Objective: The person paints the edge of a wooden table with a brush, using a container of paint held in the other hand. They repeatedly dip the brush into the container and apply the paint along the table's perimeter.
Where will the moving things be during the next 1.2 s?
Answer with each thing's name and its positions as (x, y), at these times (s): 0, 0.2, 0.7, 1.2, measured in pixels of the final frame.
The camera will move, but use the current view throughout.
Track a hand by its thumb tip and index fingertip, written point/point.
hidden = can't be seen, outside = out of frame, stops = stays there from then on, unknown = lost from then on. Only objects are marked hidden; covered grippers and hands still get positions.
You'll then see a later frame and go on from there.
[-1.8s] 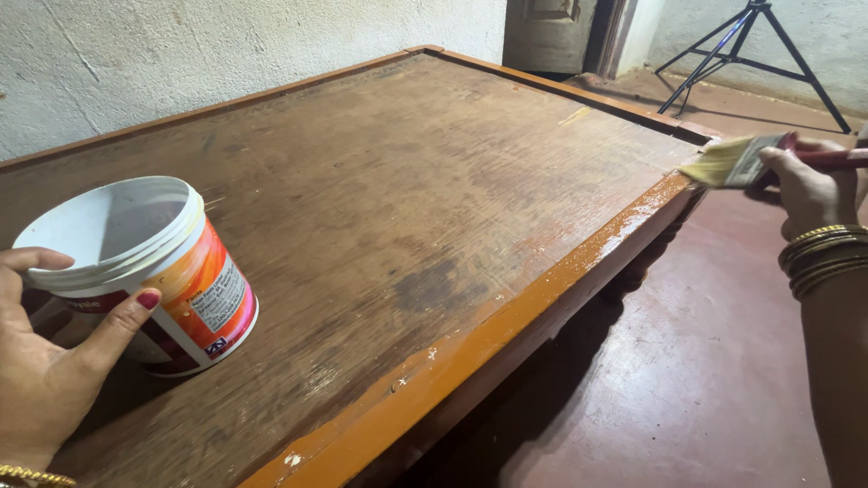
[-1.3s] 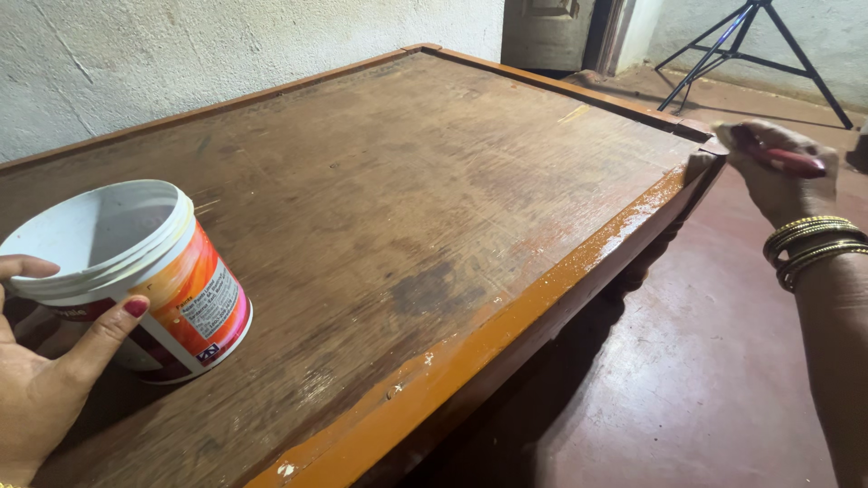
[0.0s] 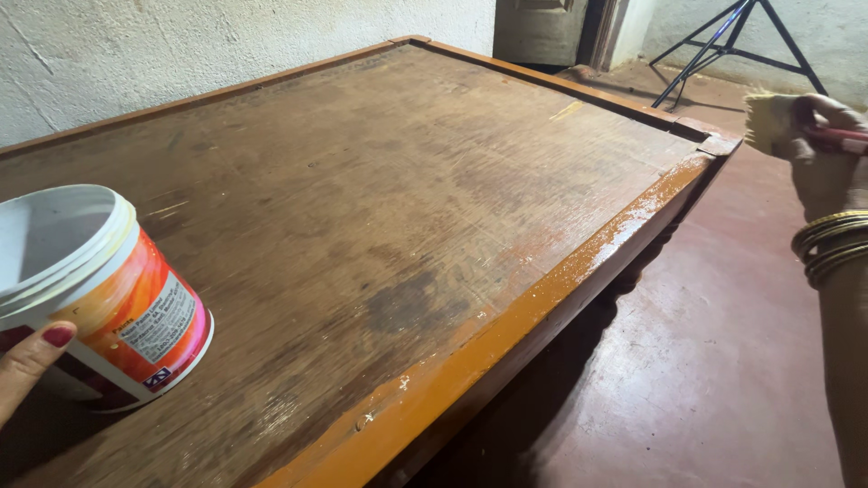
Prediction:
paintbrush with red handle: (803, 131) (779, 149) (791, 151) (772, 191)
right hand: (779, 131)/(799, 106) (740, 159)/(755, 133) (772, 153)/(783, 130) (746, 191)/(766, 162)

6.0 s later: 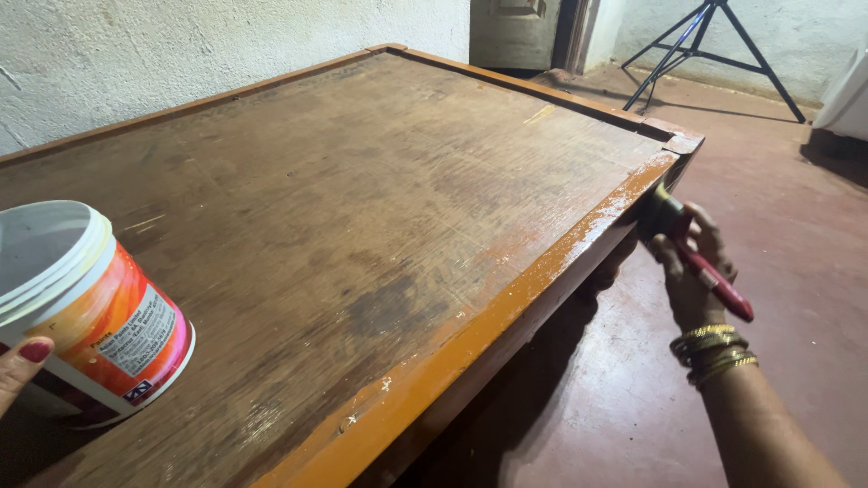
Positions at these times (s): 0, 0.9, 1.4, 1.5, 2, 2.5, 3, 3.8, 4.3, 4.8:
paintbrush with red handle: (685, 248) (748, 247) (661, 298) (658, 314) (609, 452) (693, 360) (542, 471) (618, 402) (540, 455) outside
right hand: (655, 240)/(688, 207) (717, 238)/(755, 208) (631, 293)/(654, 252) (625, 312)/(644, 269) (575, 474)/(562, 415) (646, 346)/(681, 295) (527, 472)/(497, 443) (582, 410)/(597, 349) (526, 464)/(522, 422) outside/(504, 477)

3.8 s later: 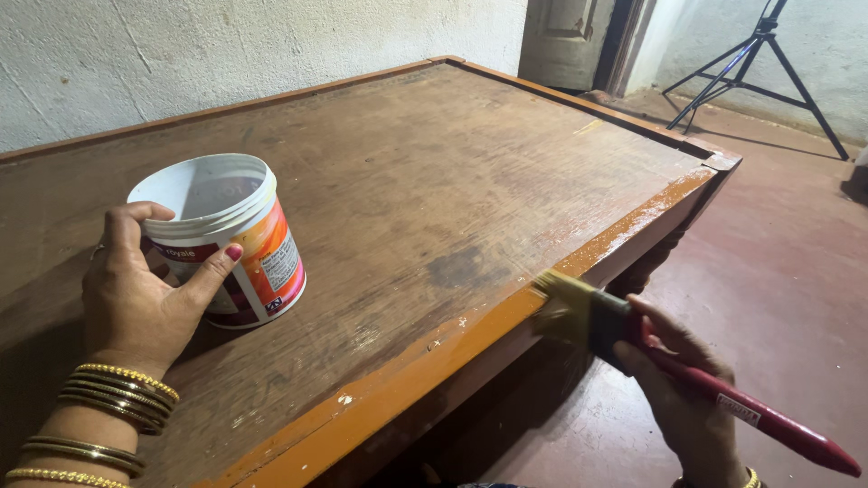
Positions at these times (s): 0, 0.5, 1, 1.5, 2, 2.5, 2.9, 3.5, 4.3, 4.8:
paintbrush with red handle: (651, 346) (586, 378) (560, 455) (648, 373) (618, 380) (613, 409) (673, 355) (590, 380) (663, 342) (633, 355)
right hand: (621, 352)/(636, 305) (573, 388)/(574, 350) (560, 441)/(545, 417) (620, 373)/(631, 335) (594, 381)/(609, 342) (596, 430)/(595, 383) (650, 362)/(672, 323) (570, 383)/(570, 351) (637, 348)/(657, 304) (606, 358)/(620, 320)

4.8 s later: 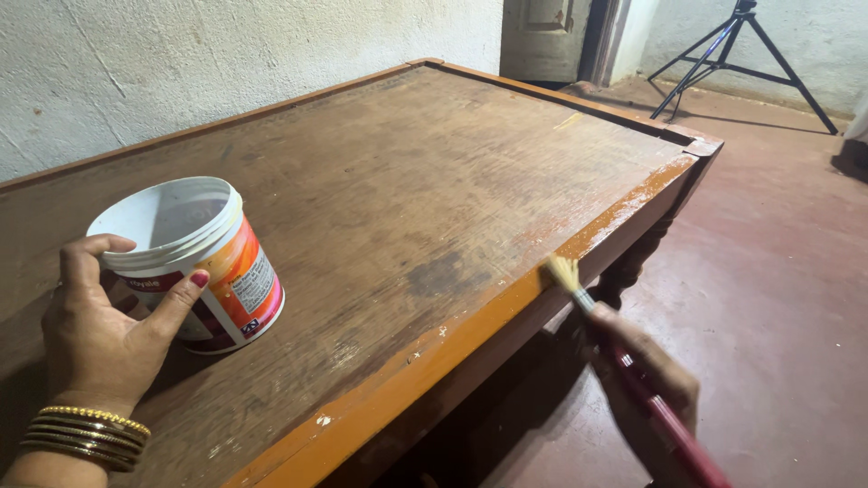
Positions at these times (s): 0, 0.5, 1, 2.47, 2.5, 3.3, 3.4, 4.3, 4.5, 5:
paintbrush with red handle: (617, 352) (604, 407) (638, 340) (597, 375) (599, 372) (627, 359) (612, 362) (608, 365) (635, 335) (630, 340)
right hand: (591, 357)/(602, 317) (593, 433)/(592, 373) (608, 352)/(627, 302) (580, 398)/(585, 345) (581, 394)/(587, 341) (601, 362)/(622, 324) (588, 374)/(603, 335) (586, 386)/(596, 330) (609, 352)/(629, 307) (600, 338)/(621, 298)

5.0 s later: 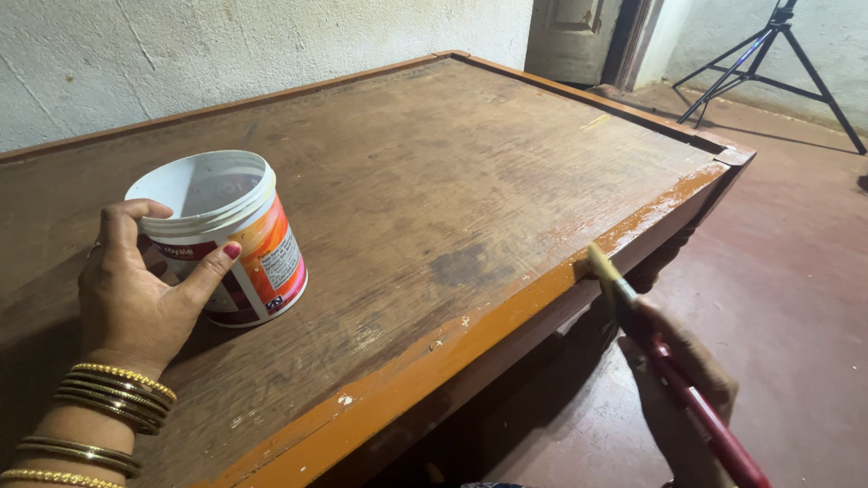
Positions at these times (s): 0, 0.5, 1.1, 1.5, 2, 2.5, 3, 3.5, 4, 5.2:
paintbrush with red handle: (655, 346) (665, 383) (674, 334) (668, 351) (571, 409) (546, 474) (578, 401) (639, 379) (560, 465) (638, 372)
right hand: (623, 343)/(649, 303) (649, 403)/(657, 337) (645, 337)/(673, 291) (640, 357)/(671, 319) (564, 434)/(562, 392) outside/(537, 442) (565, 429)/(573, 374) (620, 390)/(645, 357) outside/(556, 435) (620, 390)/(642, 351)

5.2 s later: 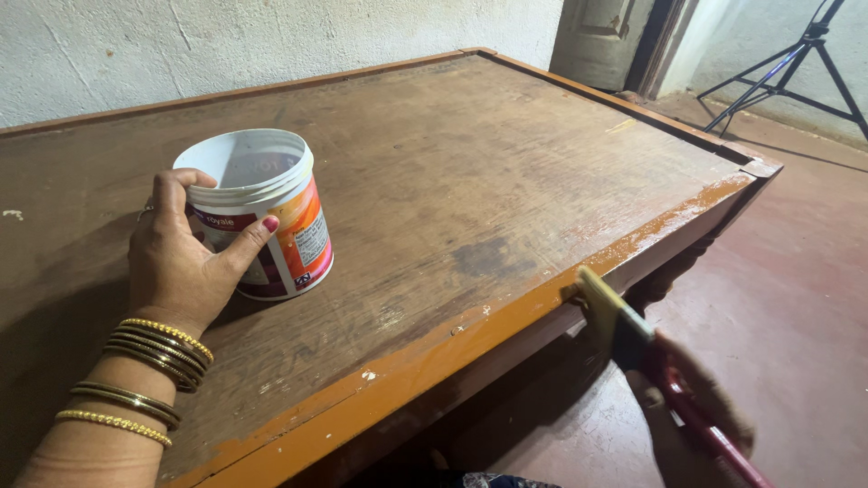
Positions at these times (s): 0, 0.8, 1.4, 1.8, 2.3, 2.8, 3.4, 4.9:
paintbrush with red handle: (658, 366) (592, 420) (675, 354) (644, 364) (587, 448) (640, 361) (648, 361) (678, 353)
right hand: (638, 383)/(663, 345) (582, 448)/(588, 390) (647, 361)/(681, 321) (622, 372)/(645, 335) (586, 469)/(586, 417) (617, 379)/(639, 336) (624, 362)/(646, 328) (649, 355)/(678, 323)

